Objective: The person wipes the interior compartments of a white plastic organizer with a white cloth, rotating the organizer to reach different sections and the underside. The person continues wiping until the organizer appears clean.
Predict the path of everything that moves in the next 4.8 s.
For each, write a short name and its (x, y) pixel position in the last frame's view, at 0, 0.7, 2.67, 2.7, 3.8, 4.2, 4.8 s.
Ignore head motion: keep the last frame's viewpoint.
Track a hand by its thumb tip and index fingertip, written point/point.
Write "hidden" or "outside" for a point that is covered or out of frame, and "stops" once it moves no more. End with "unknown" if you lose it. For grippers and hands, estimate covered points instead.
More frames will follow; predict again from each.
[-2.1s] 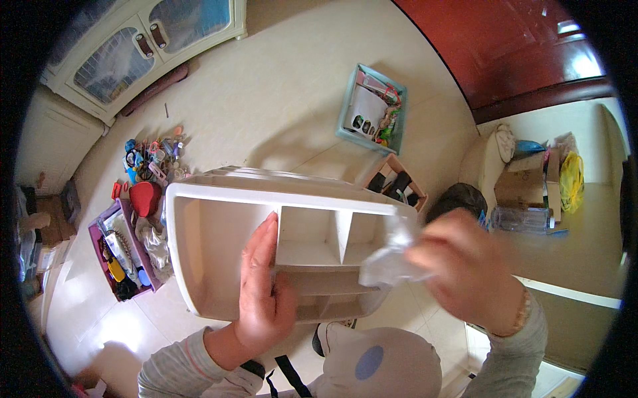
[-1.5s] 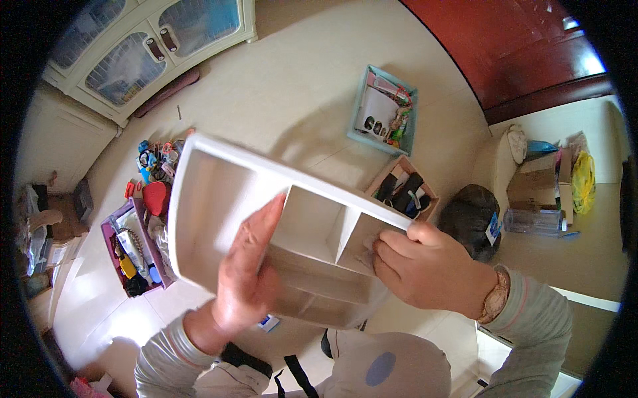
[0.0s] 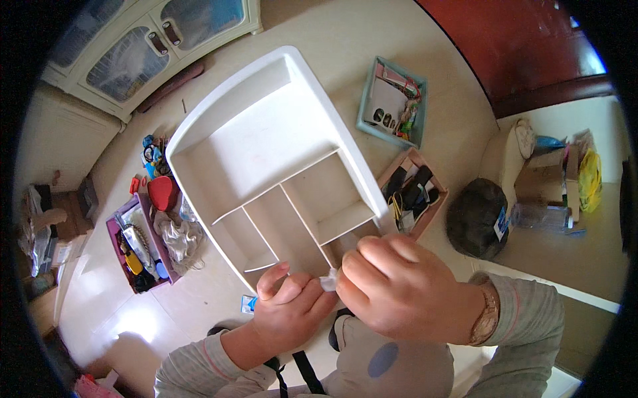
white plastic organizer: (282, 179) (291, 181) (296, 187) (295, 186) (290, 179) (296, 180) (296, 179)
white wiping cloth: (331, 282) hidden (407, 273) (420, 267) (318, 248) hidden hidden
left hand: (321, 302)/(328, 293) (339, 300)/(347, 287) (316, 286)/(328, 281) (313, 286)/(327, 282) (276, 277)/(279, 281) (288, 281)/(294, 283) (291, 282)/(294, 284)
right hand: (359, 296)/(356, 280) (372, 268)/(362, 245) (413, 273)/(404, 258) (424, 272)/(414, 257) (356, 280)/(325, 251) (321, 262)/(320, 261) (341, 251)/(324, 236)

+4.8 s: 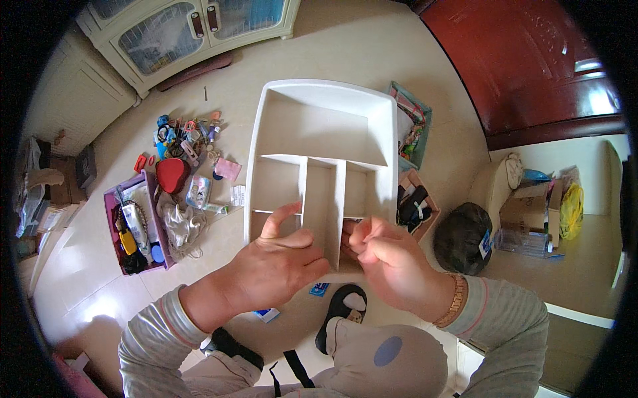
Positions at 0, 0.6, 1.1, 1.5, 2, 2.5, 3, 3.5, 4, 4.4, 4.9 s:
white wiping cloth: hidden hidden (379, 202) (351, 240) (382, 240) (416, 240) (450, 239) (450, 241) (451, 244) (452, 245) (375, 243)
left hand: (304, 273)/(308, 275) (303, 276)/(305, 278) (302, 271)/(313, 274) (301, 273)/(311, 274) (305, 276)/(311, 277) (317, 272)/(319, 274) (318, 274)/(320, 275) (307, 276)/(313, 276) (310, 274)/(312, 274) (311, 278)/(315, 275) (309, 281)/(311, 279)
right hand: (358, 246)/(345, 231) (363, 258)/(321, 233) (439, 218)/(412, 195) (369, 264)/(366, 259) (388, 277)/(382, 268) (387, 269)/(389, 265) (438, 249)/(446, 232) (387, 261)/(384, 253) (378, 274)/(378, 273) (455, 253)/(448, 241) (399, 274)/(395, 268)

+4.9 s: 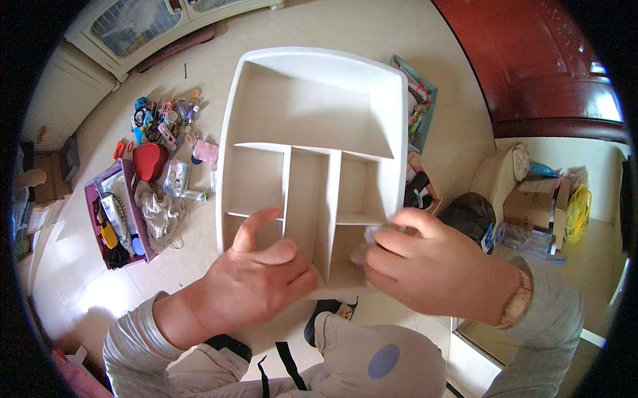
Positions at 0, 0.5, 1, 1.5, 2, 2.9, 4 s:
white wiping cloth: (367, 245) (336, 247) (352, 255) (369, 263) (396, 267) hidden hidden
left hand: (289, 286)/(290, 284) (283, 288)/(285, 287) (284, 286)/(293, 282) (288, 284)/(300, 272) (285, 290)/(296, 273) (307, 311)/(289, 246) (308, 316)/(296, 253)
right hand: (393, 282)/(389, 275) (358, 280)/(355, 275) (351, 297)/(349, 281) (379, 287)/(363, 277) (405, 303)/(393, 293) (297, 276)/(326, 219) (310, 232)/(310, 158)

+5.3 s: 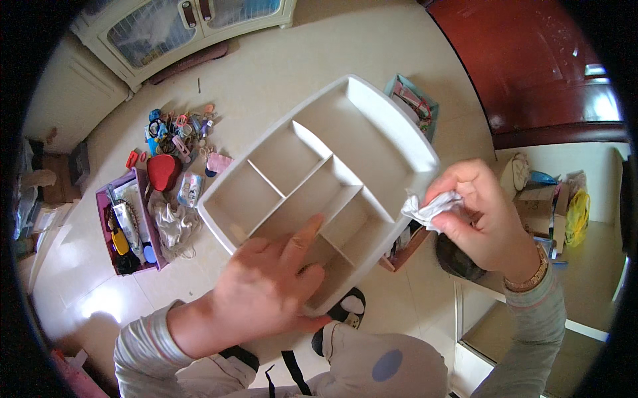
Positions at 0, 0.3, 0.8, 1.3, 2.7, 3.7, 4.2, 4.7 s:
white plastic organizer: (319, 191) (314, 202) (315, 200) (316, 203) (320, 205) (315, 197) stops
white wiping cloth: (432, 210) (365, 256) hidden hidden (377, 255) hidden hidden (413, 208)
left hand: (316, 314)/(295, 282) (281, 323)/(279, 284) (280, 322)/(279, 285) (284, 323)/(281, 285) (286, 320)/(284, 284) (274, 306)/(276, 272) (284, 305)/(287, 274) (286, 300)/(287, 268)
right hand: (435, 218)/(433, 195) (374, 265)/(373, 252) (339, 281)/(344, 270) (356, 281)/(354, 272) (378, 256)/(359, 229) (285, 213)/(290, 210) (320, 194)/(322, 190) (421, 198)/(421, 192)

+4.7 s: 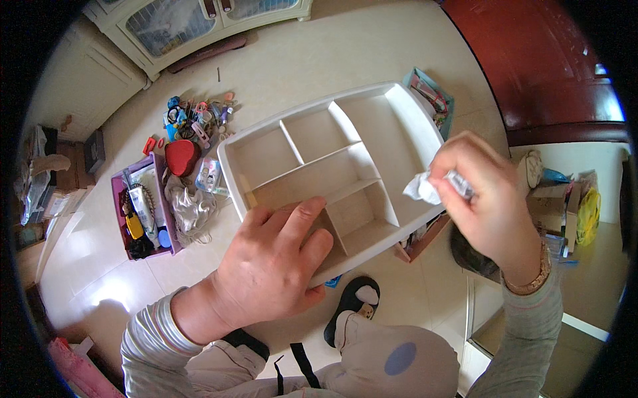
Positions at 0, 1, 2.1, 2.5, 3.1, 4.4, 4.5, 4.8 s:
white wiping cloth: (435, 188) hidden (444, 244) (414, 244) (371, 243) hidden hidden hidden
left hand: (305, 281)/(309, 247) (320, 289)/(324, 248) (321, 285)/(325, 239) (313, 290)/(317, 245) (297, 290)/(302, 250) (287, 279)/(294, 243) stops
right hand: (441, 179)/(442, 172) (388, 247)/(378, 229) (455, 240)/(437, 233) (383, 249)/(373, 241) (391, 288)/(387, 275) (328, 205)/(331, 195) (317, 210)/(322, 201) (319, 197)/(325, 191)

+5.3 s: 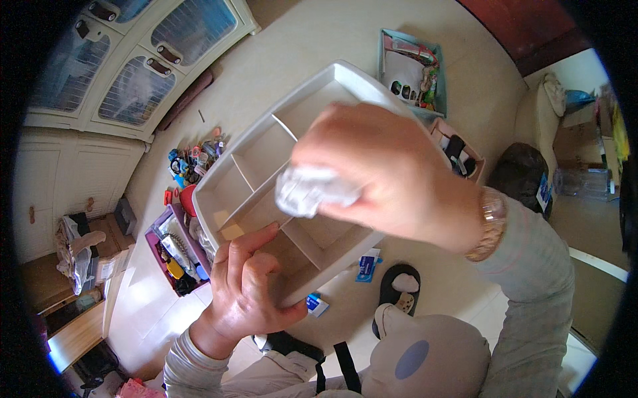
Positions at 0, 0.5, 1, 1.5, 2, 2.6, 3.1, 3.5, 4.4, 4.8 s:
white plastic organizer: (317, 177) (311, 183) (306, 187) (300, 189) (303, 193) (313, 185) (317, 181) (311, 182) (304, 182) (323, 180)
white wiping cloth: (312, 191) (340, 270) (366, 263) (397, 254) (431, 242) (462, 213) (479, 195) (327, 110) (303, 31) (445, 123)
left hand: (291, 291)/(272, 264) (299, 300)/(283, 266) (315, 306)/(299, 263) (321, 293)/(302, 251) (320, 292)/(305, 252) (307, 301)/(288, 261) (301, 299)/(284, 254) (313, 295)/(289, 244) (315, 291)/(298, 245) (240, 264)/(192, 224)
right hand: (317, 193)/(307, 170) (368, 268)/(356, 255) (411, 249)/(416, 234) (391, 241)/(373, 226) (435, 249)/(427, 240) (368, 298)/(354, 288) (482, 183)/(481, 172) (355, 130)/(338, 116) (327, 35)/(325, 13) (454, 117)/(446, 101)

